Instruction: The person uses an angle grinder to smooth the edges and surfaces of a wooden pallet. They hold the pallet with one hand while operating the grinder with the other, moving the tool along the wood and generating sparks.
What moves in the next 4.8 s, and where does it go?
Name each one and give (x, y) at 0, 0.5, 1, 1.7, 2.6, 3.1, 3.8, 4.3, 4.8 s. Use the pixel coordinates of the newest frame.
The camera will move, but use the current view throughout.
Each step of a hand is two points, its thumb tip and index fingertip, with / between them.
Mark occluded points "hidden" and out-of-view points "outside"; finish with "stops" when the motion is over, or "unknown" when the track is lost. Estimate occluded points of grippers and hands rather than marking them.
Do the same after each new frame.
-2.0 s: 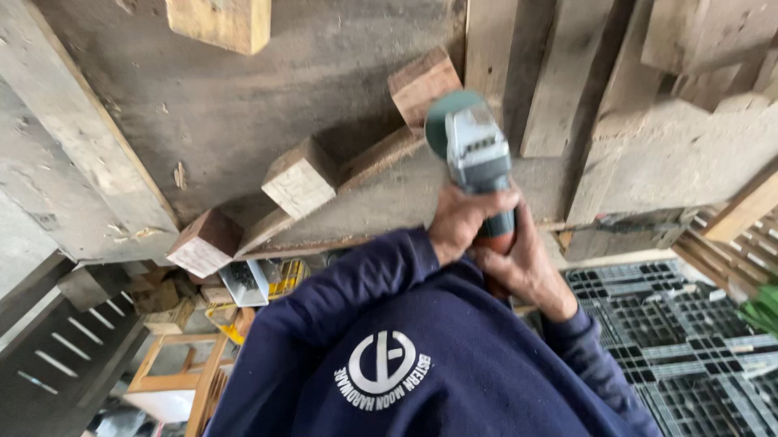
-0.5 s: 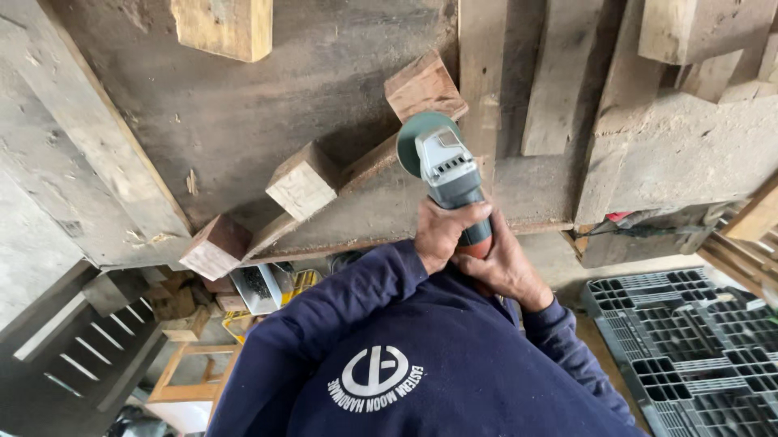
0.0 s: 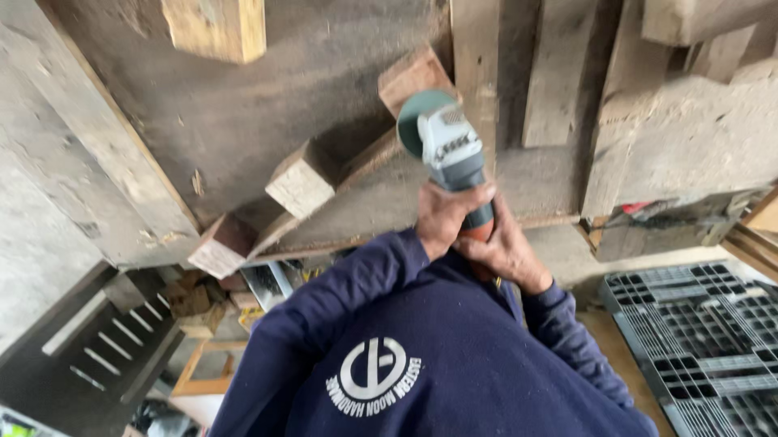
angle grinder with green disc: (457, 169) (451, 176) (422, 188) (436, 179) (426, 194) (460, 182) (444, 176) (462, 163) (467, 177)
left hand: (487, 192)/(484, 185) (482, 195)/(478, 185) (450, 207)/(446, 196) (465, 199)/(461, 186) (452, 214)/(450, 203) (490, 206)/(490, 192) (471, 195)/(473, 175) (481, 186)/(481, 163) (490, 200)/(488, 179)
right hand: (457, 243)/(472, 182) (451, 245)/(465, 175) (430, 258)/(440, 184) (439, 251)/(459, 177) (430, 265)/(451, 188) (458, 254)/(497, 181) (454, 246)/(486, 168) (458, 236)/(495, 156) (466, 247)/(503, 171)

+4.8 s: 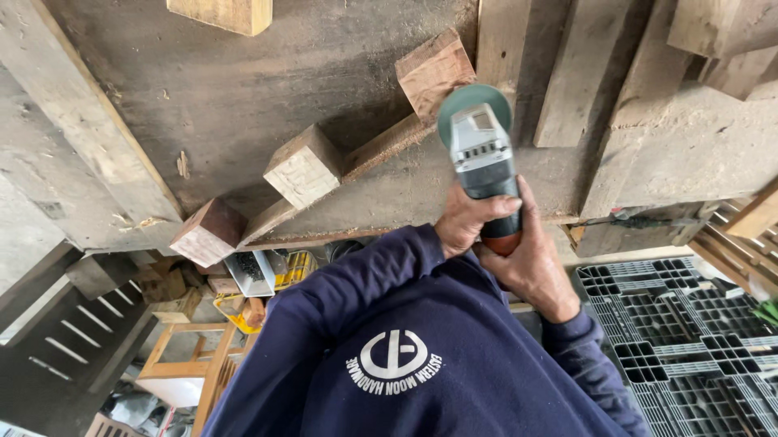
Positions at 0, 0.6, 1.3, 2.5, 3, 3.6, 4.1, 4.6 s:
angle grinder with green disc: (487, 180) (501, 183) (458, 208) (408, 221) (437, 236) (459, 226) (417, 239) (408, 242)
wooden pallet plank with three blocks: (325, 189) (325, 189) (325, 189) (325, 189) (325, 189) (321, 194) (278, 134) (282, 150)
left hand: (512, 206)/(509, 183) (523, 212)/(521, 196) (478, 231)/(479, 217) (427, 249)/(428, 227) (452, 271)/(453, 226) (330, 202)/(277, 185) (289, 151)/(221, 110) (296, 181)/(261, 145)
right hand: (481, 251)/(525, 176) (480, 250)/(522, 188) (445, 264)/(477, 207) (404, 268)/(426, 220) (418, 267)/(438, 233) (443, 254)/(459, 213) (397, 267)/(418, 223) (379, 269)/(410, 225)

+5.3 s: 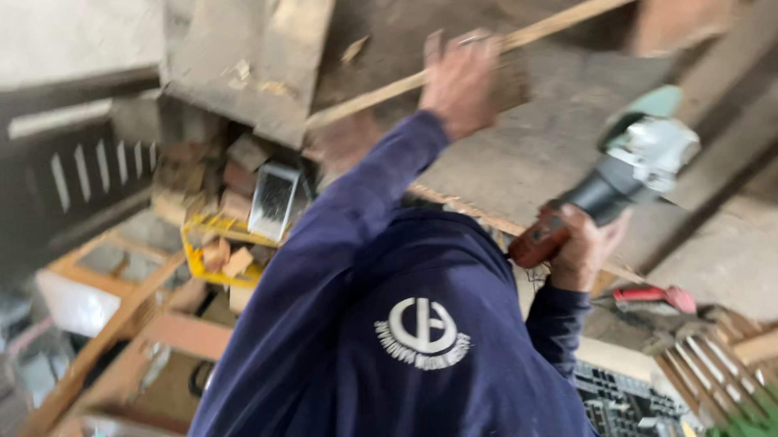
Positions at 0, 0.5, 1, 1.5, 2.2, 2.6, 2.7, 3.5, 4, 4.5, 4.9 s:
angle grinder with green disc: (610, 186) (619, 200) (624, 205) (531, 196) (513, 159) (526, 155) (520, 147) (652, 138) (642, 127) (594, 136) (554, 147)
wooden pallet plank with three blocks: (468, 58) (480, 97) (482, 102) (479, 95) stops
left hand: (491, 119)/(492, 32) (474, 155)/(484, 83) (480, 167)/(489, 78) (553, 222)/(551, 199) (540, 176)/(542, 162) (554, 174)/(554, 165) (549, 169)/(550, 162) (678, 164)/(671, 153) (662, 158)/(657, 144) (616, 162)/(611, 150) (576, 172)/(571, 156)
right hand: (571, 205)/(605, 183) (582, 220)/(617, 195) (585, 221)/(617, 192) (507, 230)/(542, 191) (504, 215)/(547, 143) (515, 213)/(554, 143) (513, 208)/(550, 139) (621, 188)/(665, 141) (616, 182)/(660, 129) (572, 188)/(608, 135) (527, 199)/(566, 144)

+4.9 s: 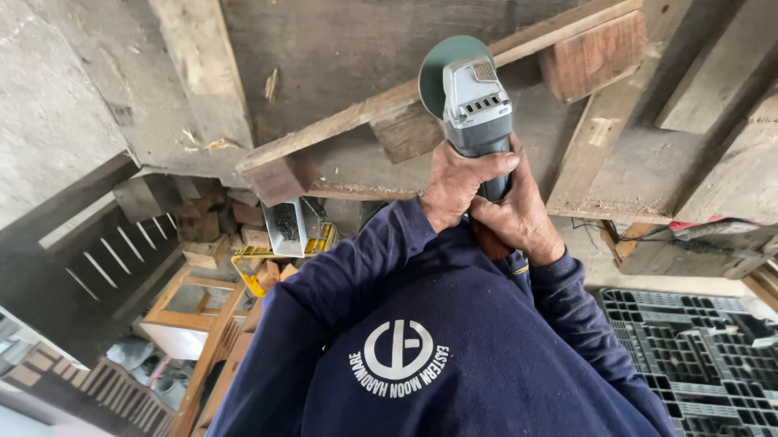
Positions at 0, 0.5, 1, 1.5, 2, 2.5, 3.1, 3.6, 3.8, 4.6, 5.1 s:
angle grinder with green disc: (481, 137) (417, 169) (404, 197) (445, 184) (458, 196) (452, 175) (431, 179) (430, 197) (428, 186) (440, 202) (450, 212)
left hand: (508, 160)/(504, 142) (441, 189)/(440, 172) (430, 217)/(430, 200) (472, 211)/(475, 195) (484, 204)/(484, 188) (482, 198)/(482, 182) (457, 205)/(458, 186) (451, 208)/(451, 185) (452, 214)/(455, 190) (463, 219)/(464, 194) (476, 216)/(475, 192)
right hand: (466, 202)/(498, 128) (414, 228)/(437, 158) (409, 254)/(426, 188) (454, 248)/(470, 181) (461, 245)/(480, 175) (458, 238)/(473, 171) (450, 241)/(465, 170) (445, 248)/(447, 175) (458, 247)/(461, 175) (467, 255)/(462, 181) (470, 258)/(457, 187)

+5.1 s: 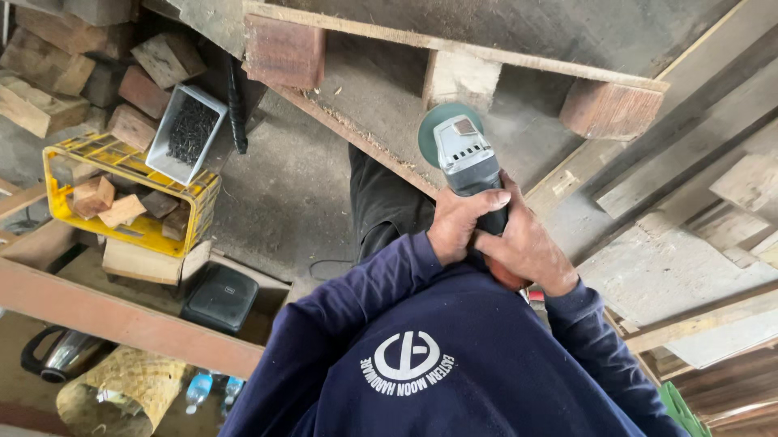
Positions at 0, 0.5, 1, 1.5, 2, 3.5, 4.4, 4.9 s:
angle grinder with green disc: (474, 178) (498, 174) (466, 159) (452, 163) (435, 168) (460, 167) (462, 153) (463, 186)
left hand: (502, 190)/(501, 171) (521, 197)/(520, 181) (490, 184)/(486, 165) (477, 186)/(471, 167) (462, 192)/(455, 169) (486, 194)/(483, 174) (480, 192)/(482, 180) (486, 209)/(486, 189)
right hand: (475, 229)/(495, 157) (485, 230)/(521, 168) (451, 214)/(480, 158) (439, 216)/(465, 161) (427, 223)/(454, 163) (442, 222)/(474, 170) (438, 224)/(460, 176) (444, 230)/(481, 180)

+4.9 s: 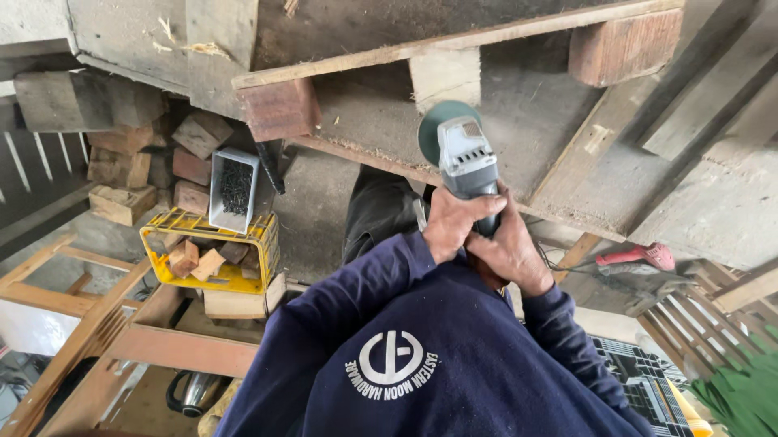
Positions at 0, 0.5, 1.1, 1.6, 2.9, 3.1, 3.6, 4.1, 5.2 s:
angle grinder with green disc: (470, 178) (483, 177) (451, 165) (480, 115) (354, 122) (394, 112) (331, 116) (335, 125) (267, 136)
left hand: (500, 195)/(496, 175) (510, 198)/(508, 184) (478, 186)/(475, 172) (506, 143)/(503, 124) (379, 139)/(380, 119) (421, 131)/(421, 110) (356, 127)/(363, 108) (350, 147)/(358, 123) (282, 148)/(292, 132)
right hand: (462, 228)/(488, 167) (475, 230)/(505, 175) (449, 227)/(476, 157) (468, 185)/(497, 116) (370, 182)/(377, 108) (406, 174)/(408, 101) (351, 178)/(346, 97) (346, 197)/(361, 111) (288, 212)/(292, 125)

